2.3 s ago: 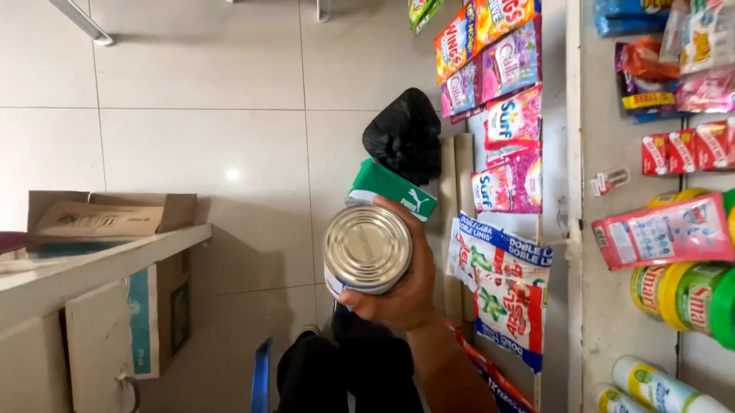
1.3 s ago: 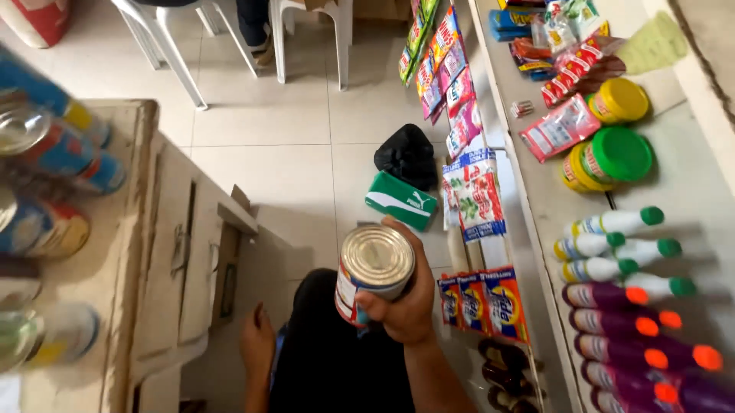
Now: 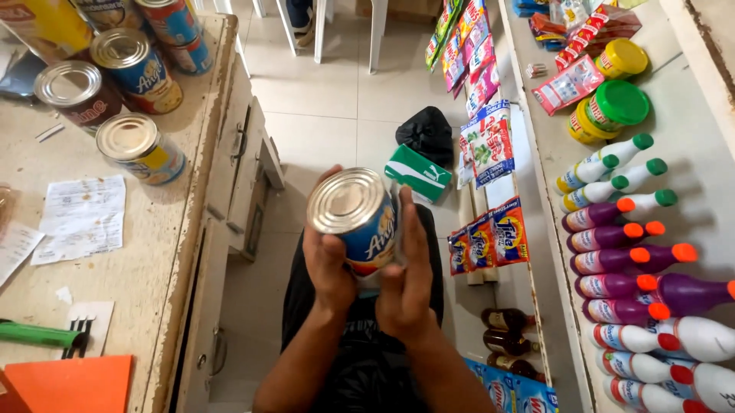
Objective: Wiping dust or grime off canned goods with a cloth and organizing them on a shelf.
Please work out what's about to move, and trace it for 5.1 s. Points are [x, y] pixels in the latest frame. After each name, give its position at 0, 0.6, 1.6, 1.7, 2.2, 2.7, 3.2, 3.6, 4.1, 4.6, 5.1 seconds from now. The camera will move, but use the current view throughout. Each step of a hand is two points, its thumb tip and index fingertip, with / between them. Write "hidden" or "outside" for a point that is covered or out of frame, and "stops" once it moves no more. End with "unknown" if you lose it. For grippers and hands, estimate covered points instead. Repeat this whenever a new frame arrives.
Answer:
blue Angel milk can: [356, 221] [370, 221] [376, 220] [378, 233] [378, 234] [395, 226] [402, 217] [403, 214] [388, 210] [411, 228] [406, 217]
blue and grey cloth: [393, 247] [397, 255] [395, 272] [404, 280] [405, 279] [430, 215] [415, 263] [411, 274] [402, 275] [410, 222] [425, 245]
left hand: [340, 248]/[338, 170] [399, 257]/[333, 187] [404, 248]/[347, 171] [408, 261]/[351, 174] [410, 263]/[343, 172] [411, 257]/[372, 185] [422, 252]/[382, 184] [434, 247]/[377, 183] [416, 238]/[363, 180] [430, 253]/[392, 192] [429, 249]/[385, 181]
right hand: [392, 266]/[409, 199] [430, 208]/[391, 202] [402, 243]/[374, 218] [406, 237]/[381, 213] [403, 247]/[373, 224] [421, 271]/[442, 213] [435, 258]/[438, 208] [429, 250]/[414, 235] [431, 249]/[408, 237] [414, 246]/[405, 217] [417, 248]/[405, 219]

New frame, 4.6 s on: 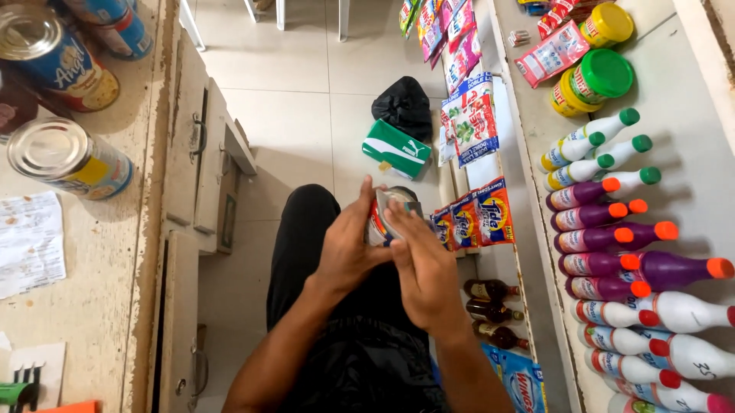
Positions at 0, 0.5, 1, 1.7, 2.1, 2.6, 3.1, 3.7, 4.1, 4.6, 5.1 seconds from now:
blue Angel milk can: [390, 216] [384, 205] [368, 207] [369, 204] [379, 200] [346, 178] [392, 217] [371, 227] [358, 221] [375, 241] [379, 226]
blue and grey cloth: [388, 212] [406, 238] [389, 210] [393, 248] [388, 255] [400, 248] [417, 205] [396, 246] [385, 237] [373, 284] [380, 284]
left hand: [411, 241]/[367, 178] [410, 237]/[359, 167] [391, 225]/[345, 164] [396, 235]/[336, 164] [403, 226]/[348, 156] [367, 186]/[313, 132] [403, 262]/[374, 171] [368, 253]/[360, 168] [345, 244]/[340, 165] [365, 276]/[365, 178] [367, 250]/[364, 164]
right hand: [394, 239]/[383, 206] [398, 242]/[382, 210] [385, 248]/[396, 195] [420, 227]/[408, 195] [415, 219]/[392, 200] [446, 240]/[419, 214] [431, 238]/[439, 181] [398, 255]/[407, 185] [369, 274]/[395, 190] [398, 276]/[405, 196] [391, 253]/[399, 184]

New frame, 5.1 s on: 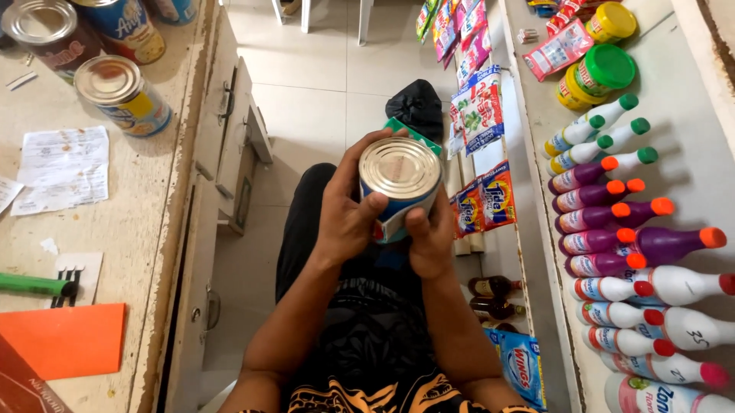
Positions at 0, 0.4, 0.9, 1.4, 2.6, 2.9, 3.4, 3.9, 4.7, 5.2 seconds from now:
blue Angel milk can: [399, 184] [427, 171] [441, 176] [439, 139] [405, 176] [415, 167] [476, 151] [654, 209] outside outside
blue and grey cloth: [394, 250] [452, 198] [470, 167] [425, 217] [414, 146] [453, 165] [467, 222] [593, 269] [610, 328] [601, 325]
left hand: [386, 201]/[388, 128] [410, 180]/[399, 128] [473, 216]/[429, 134] [461, 157]/[430, 101] [425, 178]/[413, 136] [438, 196]/[414, 131] [491, 145]/[476, 110] [654, 255]/[665, 158] outside outside
right hand: [407, 217]/[417, 159] [448, 197]/[466, 147] [493, 192]/[460, 163] [486, 168]/[444, 160] [403, 177]/[417, 126] [447, 169]/[447, 139] [517, 207]/[496, 185] [645, 256]/[628, 240] [652, 346]/[614, 326] [635, 336]/[606, 320]

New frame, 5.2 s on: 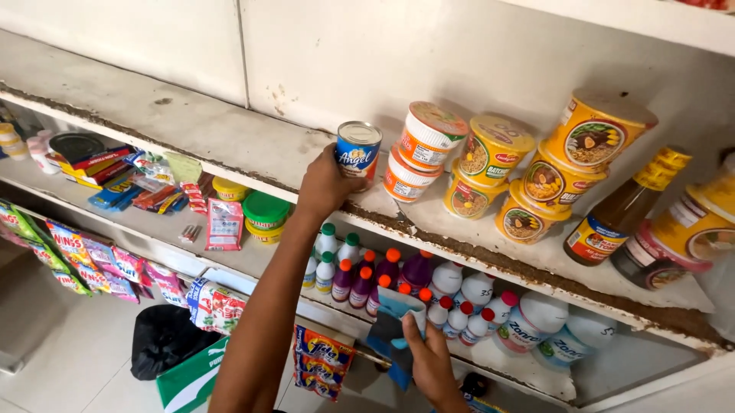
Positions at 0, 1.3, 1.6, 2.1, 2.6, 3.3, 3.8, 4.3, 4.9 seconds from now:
blue and grey cloth: [396, 333] [380, 341] [380, 340] [383, 335] [317, 349] outside outside outside outside
left hand: [366, 187]/[344, 148] [367, 184]/[345, 158] [368, 184]/[345, 158] [362, 185]/[333, 151] [283, 299]/[202, 238] outside outside outside unknown
right hand: [409, 319]/[395, 324] [397, 323]/[385, 321] [394, 324]/[381, 325] [397, 321]/[384, 319] [325, 329]/[313, 338] outside outside outside outside

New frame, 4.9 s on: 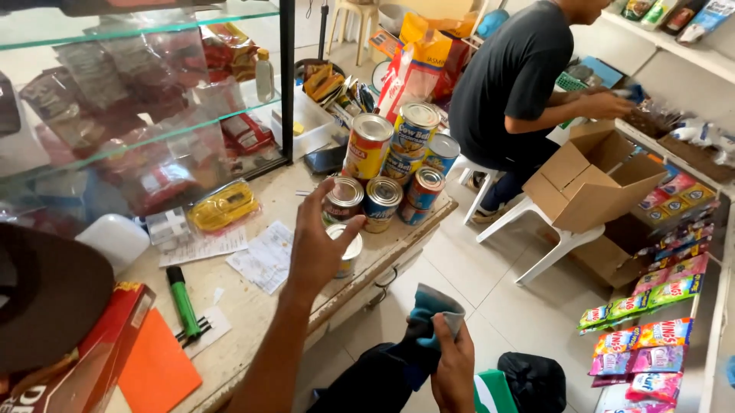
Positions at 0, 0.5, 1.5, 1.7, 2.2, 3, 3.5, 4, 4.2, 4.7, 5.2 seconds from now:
blue Angel milk can: [381, 204] [381, 204] [395, 187] [401, 197] [451, 239] [556, 363] [530, 323] [518, 345] [507, 377] outside outside
blue and grey cloth: [431, 327] [427, 343] [446, 340] [454, 338] [542, 332] [556, 366] [542, 339] [531, 370] [523, 401] outside outside
can with yellow and pale blue label: [343, 249] [343, 245] [356, 212] stops
left hand: [361, 223]/[331, 182] [363, 269]/[339, 262] [403, 220]/[394, 190] [404, 215]/[399, 200] [455, 263]/[433, 257] [523, 359]/[525, 309] [530, 349]/[509, 287] [523, 378]/[500, 297] outside/[496, 316] outside/[493, 349] outside/[492, 363]
right hand: [442, 316]/[433, 303] [440, 326]/[433, 314] [459, 327]/[451, 317] [467, 329]/[458, 318] [576, 366]/[558, 329] [577, 406]/[545, 359] [539, 348]/[552, 313] [538, 378]/[549, 339] [538, 412]/[540, 367] outside/[539, 391] outside/[536, 392]

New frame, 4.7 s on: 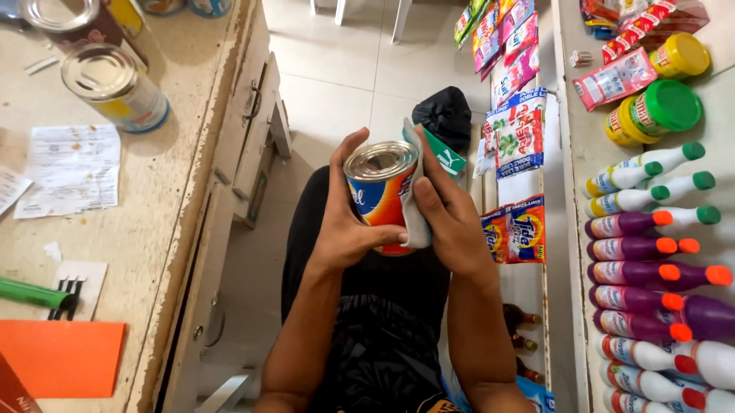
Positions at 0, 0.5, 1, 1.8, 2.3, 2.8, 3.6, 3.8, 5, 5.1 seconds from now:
blue Angel milk can: [385, 195] [388, 210] [367, 192] [392, 205] [404, 207] [400, 201] [298, 215] [244, 214] [343, 202] [357, 194]
blue and grey cloth: [416, 189] [424, 214] [392, 233] [413, 239] [414, 249] [408, 241] [332, 222] [280, 256] [374, 195] [389, 188]
left hand: [416, 245]/[360, 129] [414, 254]/[367, 142] [383, 217]/[341, 144] [403, 238]/[369, 158] [411, 237]/[380, 160] [409, 227]/[362, 144] [303, 237]/[260, 160] [245, 230]/[199, 161] [350, 215]/[321, 151] [368, 212]/[327, 142]
right hand: [414, 179]/[411, 131] [426, 173]/[408, 133] [398, 241]/[403, 189] [415, 250]/[443, 181] [434, 246]/[458, 185] [419, 236]/[447, 166] [338, 229]/[343, 138] [264, 265]/[303, 170] [384, 193]/[377, 124] [390, 211]/[397, 142]

